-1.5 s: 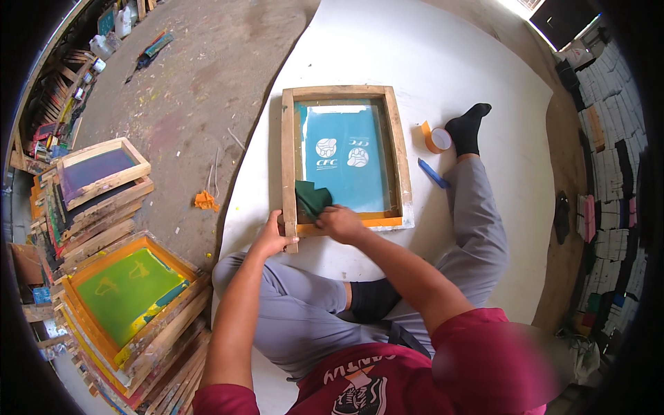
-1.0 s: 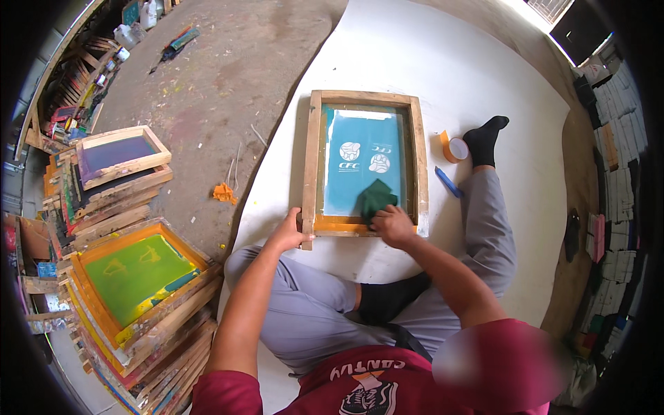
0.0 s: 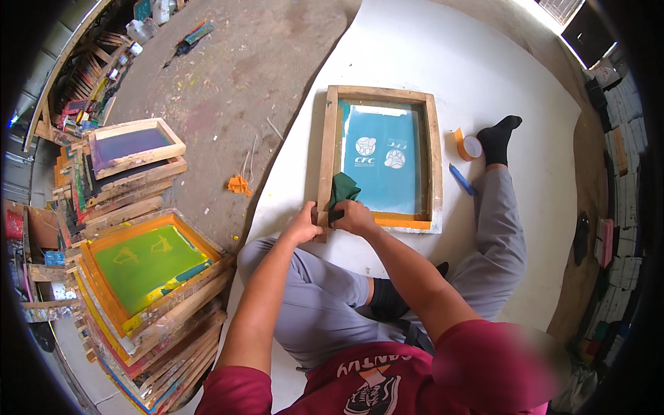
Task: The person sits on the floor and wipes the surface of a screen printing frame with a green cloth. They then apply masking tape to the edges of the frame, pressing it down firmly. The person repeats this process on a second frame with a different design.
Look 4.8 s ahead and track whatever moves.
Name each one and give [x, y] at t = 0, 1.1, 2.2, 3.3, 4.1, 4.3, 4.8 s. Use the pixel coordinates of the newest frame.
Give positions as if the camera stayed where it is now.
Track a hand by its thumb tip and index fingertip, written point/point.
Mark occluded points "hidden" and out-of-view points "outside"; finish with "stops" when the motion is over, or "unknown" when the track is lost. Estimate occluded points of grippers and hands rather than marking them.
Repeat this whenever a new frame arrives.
wooden screen printing frame with teal mesh: [380, 161] [382, 160] [379, 158] [366, 166] [367, 187] stops
dark green cloth: [342, 192] [345, 189] [379, 132] [379, 132] [379, 132] [396, 180] [379, 168]
left hand: [328, 231]/[316, 205] [327, 231]/[314, 203] [326, 228]/[310, 202] [322, 201]/[304, 199] [301, 180]/[284, 170] [303, 190]/[285, 180] [301, 196]/[283, 188]
right hand: [334, 223]/[337, 212] [342, 220]/[346, 215] [426, 193]/[432, 173] [414, 202]/[408, 186] [364, 242]/[376, 224] [377, 210]/[393, 187] [397, 177]/[410, 164]

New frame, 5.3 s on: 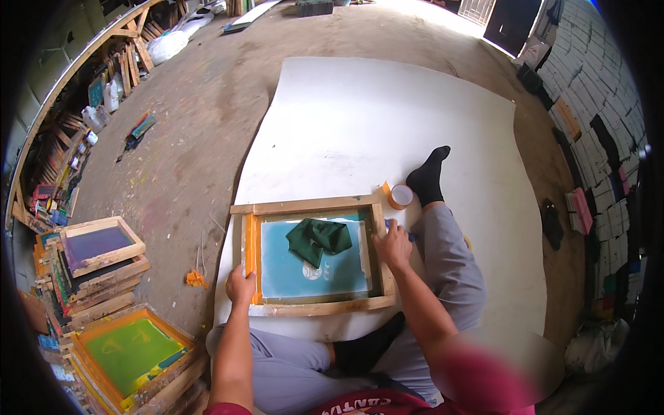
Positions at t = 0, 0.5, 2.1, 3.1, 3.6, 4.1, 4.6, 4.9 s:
roll of orange tape: [400, 196] [400, 194] [328, 270] [364, 283] [380, 300] [372, 280] [378, 261] [406, 264]
strip of orange tape: hidden hidden hidden [312, 274] [323, 289] [317, 272] [309, 269] [327, 277]
left hand: [254, 272]/[240, 267] [254, 276]/[239, 270] [315, 251]/[308, 247] [269, 264]/[268, 270] [276, 284]/[275, 288] [269, 272]/[269, 276] [253, 269]/[255, 271] [256, 282]/[256, 286]
right hand: [378, 238]/[392, 219] [390, 196]/[394, 189] [317, 253]/[318, 250] [368, 280]/[369, 272] [382, 290]/[388, 286] [374, 274]/[380, 266] [376, 275]/[377, 252] [400, 277]/[402, 255]

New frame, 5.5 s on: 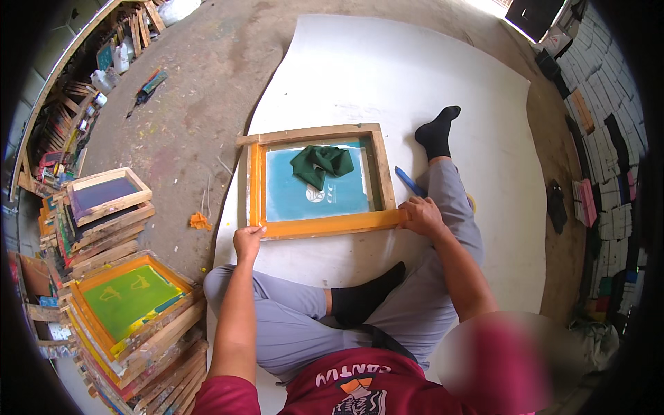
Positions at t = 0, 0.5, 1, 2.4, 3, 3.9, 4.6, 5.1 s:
blue utility knife: [410, 182] [410, 182] [410, 182] [403, 177] [410, 166] [392, 218] stops
right hand: [399, 225]/[402, 211] [396, 219]/[401, 210] [398, 211]/[400, 210] [404, 184]/[411, 179] [413, 173]/[415, 174] [397, 232]/[394, 210] [396, 232]/[393, 210] [395, 237]/[394, 217]

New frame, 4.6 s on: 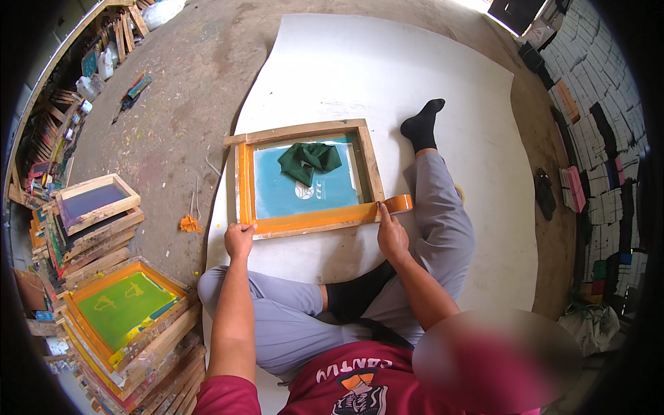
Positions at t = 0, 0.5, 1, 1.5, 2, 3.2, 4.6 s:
roll of orange tape: [402, 203] [402, 203] [402, 203] [397, 207] [396, 148] stops
blue utility knife: [382, 213] [383, 214] [389, 218] [399, 198] [402, 147] [396, 173] [396, 173]
strip of orange tape: [317, 219] [318, 218] [320, 217] [320, 220] [315, 223] [304, 203] [314, 210]
left hand: [255, 226]/[249, 230] [256, 225]/[249, 229] [257, 224]/[250, 228] [255, 226]/[248, 230] [251, 229]/[245, 234] [238, 208]/[237, 210] [251, 212]/[250, 216]
right hand: [386, 226]/[383, 204] [386, 230]/[384, 211] [393, 228]/[393, 209] [397, 207]/[405, 201] [395, 156]/[403, 152] [369, 199]/[367, 192] [375, 202]/[380, 204]

